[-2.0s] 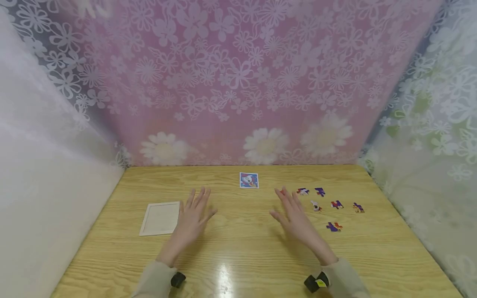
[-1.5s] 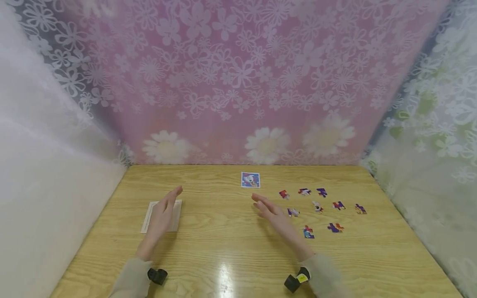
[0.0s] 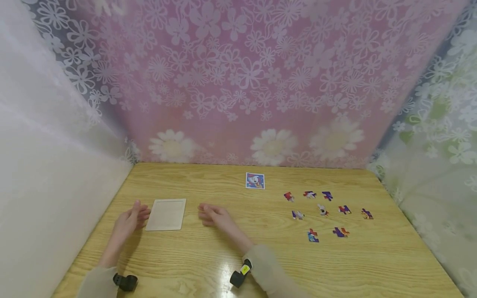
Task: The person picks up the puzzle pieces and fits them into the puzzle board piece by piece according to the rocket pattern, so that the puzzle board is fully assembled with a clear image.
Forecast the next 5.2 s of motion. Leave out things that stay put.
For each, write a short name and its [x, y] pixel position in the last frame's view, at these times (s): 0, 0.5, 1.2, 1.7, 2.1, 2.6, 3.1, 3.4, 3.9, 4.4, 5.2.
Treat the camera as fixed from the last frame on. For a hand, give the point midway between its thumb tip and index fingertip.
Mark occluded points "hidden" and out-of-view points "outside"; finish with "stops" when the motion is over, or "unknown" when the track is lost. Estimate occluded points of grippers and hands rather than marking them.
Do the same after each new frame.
square wooden puzzle board: [166, 214] [174, 216] [181, 214] [184, 214] [188, 214] [192, 214] [197, 214] [200, 215] [205, 215] [209, 215] [217, 216]
left hand: [149, 203] [158, 204] [166, 204] [170, 204] [174, 203] [178, 203] [182, 203] [185, 203] [189, 204] [194, 204] [204, 205]
right hand: [208, 205] [200, 208] [205, 208] [210, 209] [214, 208] [217, 208] [222, 208] [225, 209] [230, 209] [234, 210] [242, 210]

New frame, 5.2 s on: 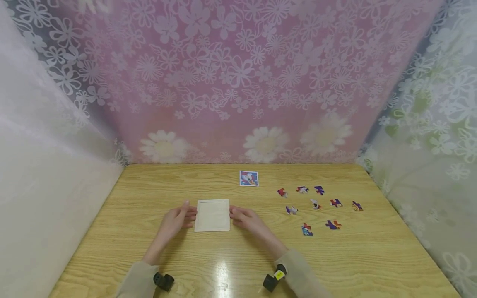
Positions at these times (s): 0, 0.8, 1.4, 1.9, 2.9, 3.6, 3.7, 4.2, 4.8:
square wooden puzzle board: [212, 215] [221, 216] [228, 216] [234, 217] [245, 216] [253, 217] stops
left hand: [199, 204] [206, 206] [214, 206] [220, 206] [232, 207] [241, 208] [240, 208] [239, 210] [246, 225]
right hand: [237, 208] [247, 209] [254, 209] [260, 207] [271, 207] [279, 207] [280, 207] [287, 194] [286, 186]

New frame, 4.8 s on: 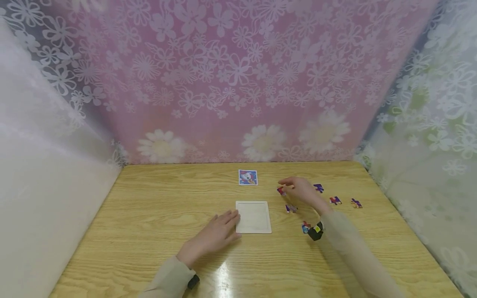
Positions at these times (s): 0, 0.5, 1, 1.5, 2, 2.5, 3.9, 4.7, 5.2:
red corner puzzle piece: [281, 191] [281, 190] [282, 189] [276, 183] [265, 189] [249, 201] [242, 208] stops
right hand: [285, 185] [284, 190] [285, 191] [280, 180] [269, 186] [253, 199] [247, 203] [271, 196] [294, 186]

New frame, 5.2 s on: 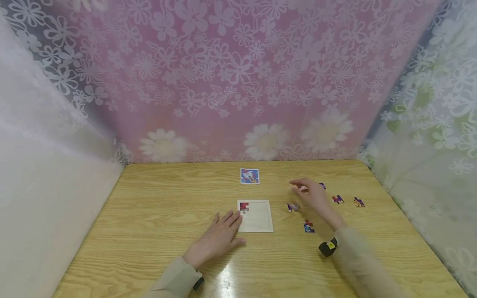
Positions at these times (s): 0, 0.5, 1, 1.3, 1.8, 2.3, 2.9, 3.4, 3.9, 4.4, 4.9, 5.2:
purple, white and red puzzle piece: [303, 188] [303, 188] [303, 187] [303, 186] [304, 186] [297, 183] [287, 191] [274, 193] [258, 202] [253, 205] stops
right hand: [295, 186] [308, 182] [308, 184] [307, 186] [308, 186] [305, 181] [294, 188] [281, 190] [265, 198] [260, 202] stops

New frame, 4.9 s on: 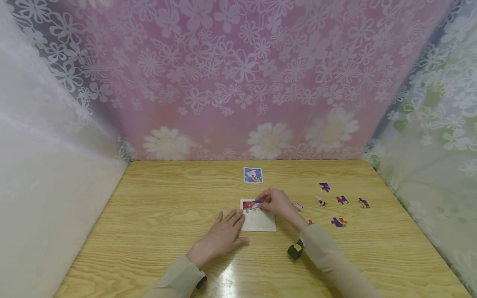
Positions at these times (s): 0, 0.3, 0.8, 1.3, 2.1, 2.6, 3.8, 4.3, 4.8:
dark purple corner puzzle piece: hidden hidden hidden hidden [324, 187] [324, 185] [322, 183] [317, 184] [302, 188]
right hand: [262, 203] [262, 203] [264, 195] [278, 195] [324, 178] [327, 182] [328, 180] [324, 181] [308, 184]

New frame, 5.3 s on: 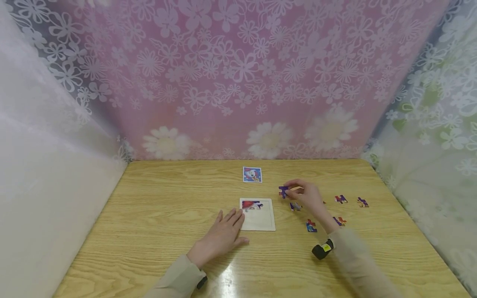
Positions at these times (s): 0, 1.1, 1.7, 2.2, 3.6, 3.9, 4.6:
dark purple corner puzzle piece: [284, 191] [264, 204] stops
right hand: [290, 188] [270, 201] [270, 202] [269, 203] [269, 201] [279, 190] [299, 202]

